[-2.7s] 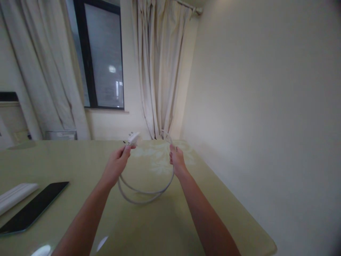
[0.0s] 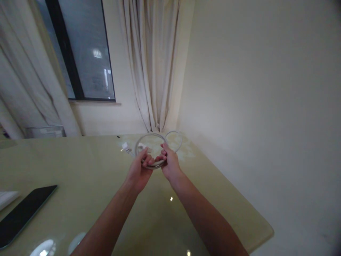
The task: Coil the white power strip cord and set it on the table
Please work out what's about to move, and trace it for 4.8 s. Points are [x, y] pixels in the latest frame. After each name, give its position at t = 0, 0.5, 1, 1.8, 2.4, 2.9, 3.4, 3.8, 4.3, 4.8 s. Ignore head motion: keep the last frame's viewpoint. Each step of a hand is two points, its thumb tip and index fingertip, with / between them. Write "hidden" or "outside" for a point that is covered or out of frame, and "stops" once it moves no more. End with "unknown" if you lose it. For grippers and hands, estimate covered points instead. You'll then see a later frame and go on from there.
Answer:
white power strip with cord: [151, 150] [178, 155] [181, 154] [181, 155] [181, 155] [180, 153] [181, 154] [161, 139] [131, 144] [131, 138]
left hand: [146, 147]/[142, 158] [174, 157]/[170, 155] [171, 153]/[165, 156] [147, 191]/[149, 194] [145, 188]/[142, 199] [139, 185]/[134, 194] [148, 188]/[141, 198] [151, 151]/[156, 160] [141, 141]/[140, 147] [97, 129]/[105, 136]

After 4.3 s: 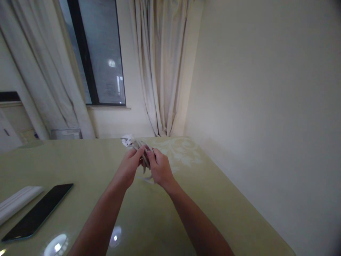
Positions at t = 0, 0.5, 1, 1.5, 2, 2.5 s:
white power strip with cord: [139, 149] [139, 143] [132, 161] [167, 146] [164, 144] [154, 143]
left hand: [148, 146]/[146, 152] [108, 134]/[115, 140] [124, 137]/[123, 140] [157, 149]/[159, 157] [148, 145]/[150, 154] [138, 141]/[137, 152]
right hand: [147, 150]/[145, 156] [172, 144]/[172, 147] [161, 146]/[160, 147] [173, 134]/[165, 138] [166, 143]/[170, 130] [157, 143]/[162, 137]

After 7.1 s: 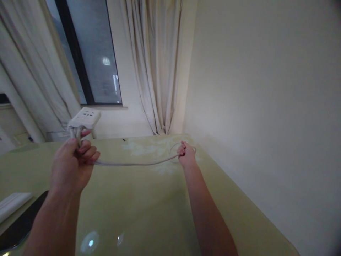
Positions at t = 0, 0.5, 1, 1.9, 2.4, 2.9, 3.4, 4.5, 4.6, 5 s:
white power strip with cord: [112, 146] [146, 147] [136, 148] [145, 176] [141, 180] [145, 169] [143, 169] [147, 161] [147, 163] [142, 158]
left hand: [87, 138]/[92, 136] [120, 139]/[124, 144] [116, 137]/[117, 141] [143, 159]/[144, 160] [142, 157]/[133, 168] [141, 150]/[136, 162] [131, 147]/[133, 154] [129, 145]/[128, 158] [130, 145]/[128, 159] [124, 140]/[124, 150]
right hand: [183, 135]/[184, 142] [169, 133]/[165, 145] unknown

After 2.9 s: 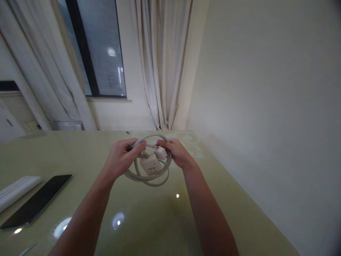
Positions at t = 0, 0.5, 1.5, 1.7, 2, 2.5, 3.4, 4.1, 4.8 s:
white power strip with cord: [150, 162] [147, 163] [151, 155] [152, 156] [147, 152] [161, 158] [159, 167] [152, 182] [146, 180]
left hand: [146, 143]/[141, 155] [136, 140]/[138, 147] [135, 138]/[132, 150] [135, 138]/[132, 151] [129, 133]/[129, 142] [146, 139]/[146, 151] [147, 139]/[146, 144] [126, 138]/[124, 139] [137, 144]/[137, 147]
right hand: [157, 141]/[156, 146] [154, 149]/[151, 155] [156, 143]/[151, 148] [156, 146]/[151, 149] [157, 141]/[158, 153] [151, 144]/[156, 129] [148, 148]/[145, 144] [144, 169]/[151, 170] outside

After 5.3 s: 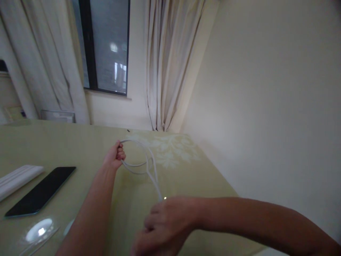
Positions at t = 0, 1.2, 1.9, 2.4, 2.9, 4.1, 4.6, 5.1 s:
white power strip with cord: [146, 169] [184, 152] [192, 152] [169, 153] [157, 153] [166, 150] stops
left hand: [120, 142]/[118, 147] [153, 143]/[151, 140] [183, 169]/[177, 172] [167, 142]/[166, 136] [157, 143]/[153, 135] [158, 153]/[160, 147] [145, 143]/[149, 142] [156, 148]/[158, 144]
right hand: [143, 253]/[144, 251] [201, 128]/[197, 135] [189, 130]/[184, 136] [175, 135]/[162, 152] [171, 143]/[169, 143] [170, 142]/[167, 145] [166, 146]/[164, 145] [170, 142]/[170, 141]

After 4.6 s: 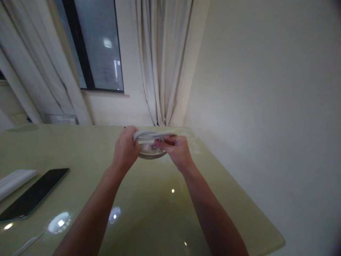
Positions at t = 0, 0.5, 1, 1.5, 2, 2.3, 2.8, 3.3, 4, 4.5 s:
white power strip with cord: [150, 146] [154, 146] [151, 142] [153, 146] [152, 143] [157, 145] [163, 146] [163, 147] [166, 152] [173, 172]
left hand: [134, 141]/[137, 139] [146, 144]/[149, 140] [141, 138]/[143, 134] [148, 139]/[146, 144] [145, 137]/[141, 143] [152, 140]/[150, 143] [160, 156]/[160, 146] [157, 159]/[157, 152] [144, 144]/[139, 145] [147, 172]/[134, 177]
right hand: [154, 142]/[153, 141] [159, 137]/[160, 136] [158, 137]/[158, 136] [161, 134]/[161, 138] [157, 136]/[156, 134] [166, 130]/[163, 133] [172, 128]/[172, 130] [172, 132]/[173, 135] [165, 141]/[164, 143] [175, 167]/[177, 172]

